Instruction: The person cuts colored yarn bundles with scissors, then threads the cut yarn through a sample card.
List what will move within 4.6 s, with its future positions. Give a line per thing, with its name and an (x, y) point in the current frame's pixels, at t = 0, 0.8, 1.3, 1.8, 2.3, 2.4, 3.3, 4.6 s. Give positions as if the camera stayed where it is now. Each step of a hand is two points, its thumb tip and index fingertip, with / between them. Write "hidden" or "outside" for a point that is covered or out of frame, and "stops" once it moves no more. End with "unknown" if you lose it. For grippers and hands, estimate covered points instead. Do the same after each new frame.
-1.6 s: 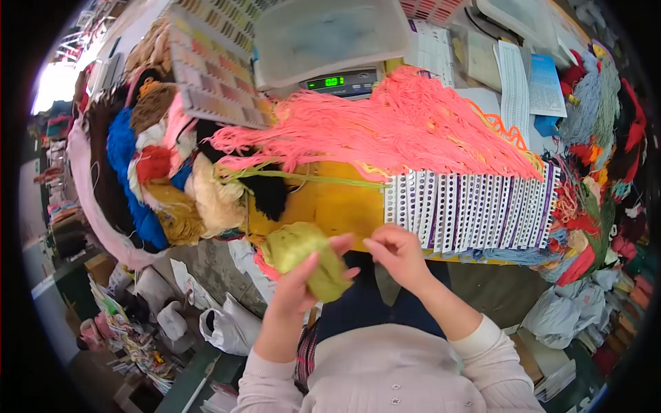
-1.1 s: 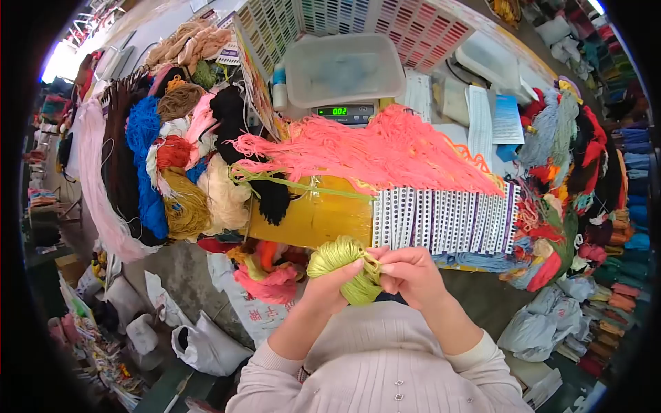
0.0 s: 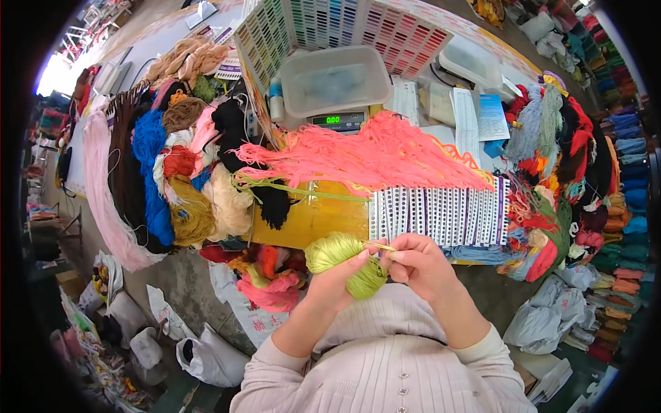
lime green yarn bundle: (343, 261) (347, 264) (347, 264) (355, 259) (320, 241) (300, 264) (352, 212) (361, 206)
lime green yarn strand: hidden hidden hidden hidden (438, 224) (449, 232) (434, 186) (437, 189)
left hand: (363, 252)/(379, 245) (364, 256)/(379, 247) (361, 255)/(377, 246) (367, 252)/(379, 244) (268, 225)/(274, 223) (225, 259)/(228, 254) (381, 206)/(378, 206) (373, 196)/(376, 200)
right hand: (394, 256)/(382, 251) (387, 265)/(380, 265) (390, 257)/(381, 254) (394, 257)/(389, 258) (493, 214)/(496, 224) (539, 206)/(540, 212) (388, 202)/(391, 191) (389, 209)/(389, 194)

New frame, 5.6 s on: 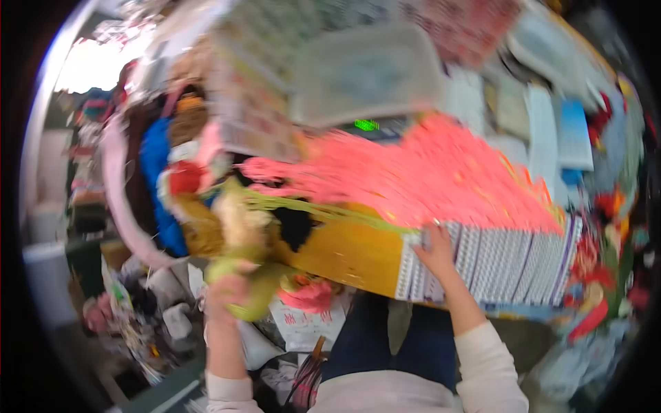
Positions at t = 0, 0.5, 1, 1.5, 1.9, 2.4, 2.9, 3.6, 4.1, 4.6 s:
lime green yarn bundle: (244, 281) (257, 359) (273, 375) (300, 396) (317, 409) outside outside outside (343, 412) (303, 302)
left hand: (225, 269)/(234, 261) (252, 347)/(262, 340) (289, 386)/(329, 373) (304, 407)/(367, 394) (340, 411)/(372, 401) outside outside outside/(396, 397) (367, 410)/(396, 406) (232, 276)/(242, 270)
right hand: (417, 247)/(425, 227) (394, 309)/(394, 300) (346, 383)/(343, 381) outside outside outside outside outside outside (630, 299)/(628, 301)

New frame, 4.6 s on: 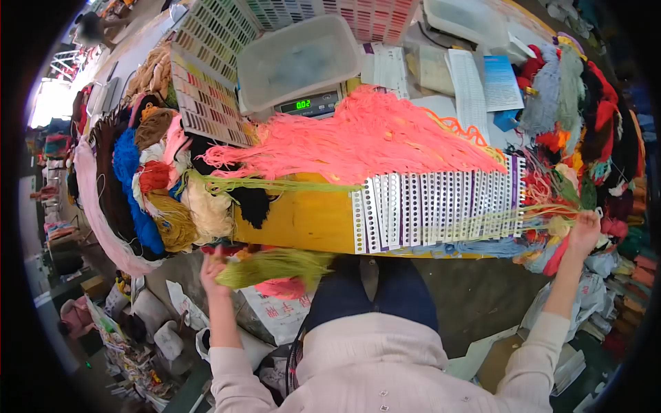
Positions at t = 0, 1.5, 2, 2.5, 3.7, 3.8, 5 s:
lime green yarn bundle: (271, 267) (354, 199) (241, 221) (277, 253) (291, 305) (291, 306) (278, 308)
lime green yarn strand: (485, 220) (441, 171) (289, 183) hidden hidden hidden hidden
left hand: (205, 255)/(213, 246) (376, 192)/(377, 193) (191, 189)/(197, 182) (266, 262)/(278, 255) (312, 302)/(350, 293) (312, 304)/(349, 293) (276, 297)/(324, 284)
right hand: (594, 216)/(592, 217) (384, 192)/(383, 181) (375, 194)/(379, 178) (421, 150)/(429, 133) (342, 317)/(333, 313) (339, 316)/(332, 313) (340, 312)/(328, 303)

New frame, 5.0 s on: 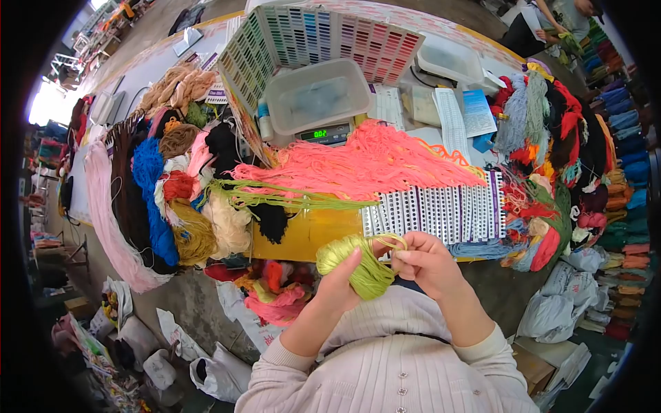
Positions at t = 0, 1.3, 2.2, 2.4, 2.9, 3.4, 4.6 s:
lime green yarn bundle: (354, 263) (380, 236) (355, 213) (362, 213) (368, 211) (374, 210) (357, 255)
lime green yarn strand: hidden (420, 249) (447, 183) (444, 183) (445, 185) (444, 187) hidden
left hand: (358, 249)/(390, 238) (399, 231)/(403, 241) (381, 202)/(381, 203) (391, 206)/(390, 207) (388, 201)/(390, 205) (390, 203)/(389, 205) (354, 243)/(382, 236)
right hand: (402, 257)/(393, 252) (433, 254)/(436, 259) (400, 202)/(401, 197) (399, 203)/(400, 195) (397, 212)/(396, 197) (396, 206)/(396, 195) (382, 253)/(377, 253)

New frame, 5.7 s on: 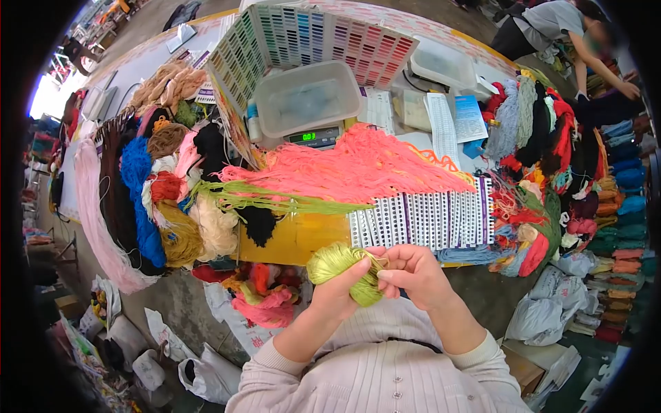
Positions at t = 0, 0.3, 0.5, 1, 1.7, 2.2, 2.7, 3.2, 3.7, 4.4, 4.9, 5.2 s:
lime green yarn bundle: (344, 269) (339, 270) (341, 271) (342, 273) (295, 264) (339, 221) (364, 211) (371, 209) (319, 233) (307, 257) (363, 255) (360, 262)
lime green yarn strand: hidden hidden hidden hidden (440, 235) (444, 188) (439, 189) (437, 186) (338, 212) hidden hidden hidden
left hand: (364, 261)/(384, 252) (349, 258)/(375, 247) (348, 263)/(377, 244) (357, 266)/(379, 248) (218, 259)/(216, 260) (369, 207)/(369, 208) (385, 205)/(386, 207) (379, 203)/(382, 201) (296, 207)/(299, 209) (284, 267)/(297, 254) (359, 239)/(386, 232) (380, 257)/(401, 248)
right hand: (385, 271)/(381, 269) (389, 262)/(380, 258) (378, 260)/(369, 256) (380, 269)/(370, 265) (521, 211)/(522, 214) (404, 202)/(404, 200) (393, 215)/(394, 199) (396, 208)/(394, 200) (387, 211)/(390, 195) (411, 172)/(418, 158) (392, 249)/(386, 251) (404, 262)/(395, 263)

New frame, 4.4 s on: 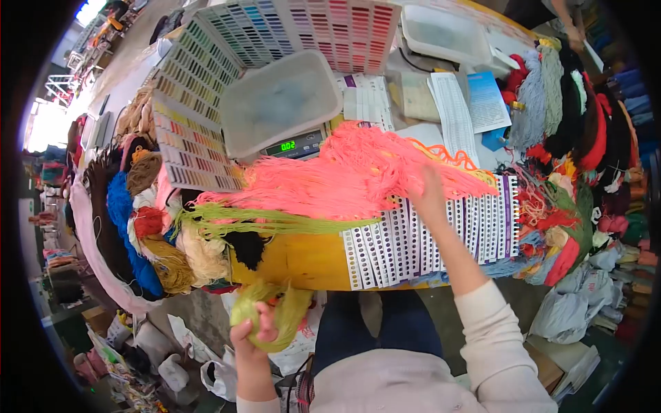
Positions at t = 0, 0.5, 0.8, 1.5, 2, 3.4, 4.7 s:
lime green yarn bundle: (268, 312) (307, 339) (296, 354) (272, 361) (267, 366) (258, 373) (268, 297)
lime green yarn strand: hidden hidden hidden hidden hidden (296, 376) (423, 292)
left hand: (241, 325)/(257, 308) (292, 330)/(341, 309) (318, 354)/(354, 338) (288, 353)/(321, 341) (272, 366)/(305, 353) (278, 376)/(304, 360) (208, 287)/(211, 283)
right hand: (408, 187)/(418, 167) (345, 334)/(338, 335) (348, 365)/(336, 364) (312, 382)/(306, 379) (305, 374)/(299, 366) (306, 388)/(296, 384) (515, 268)/(517, 274)

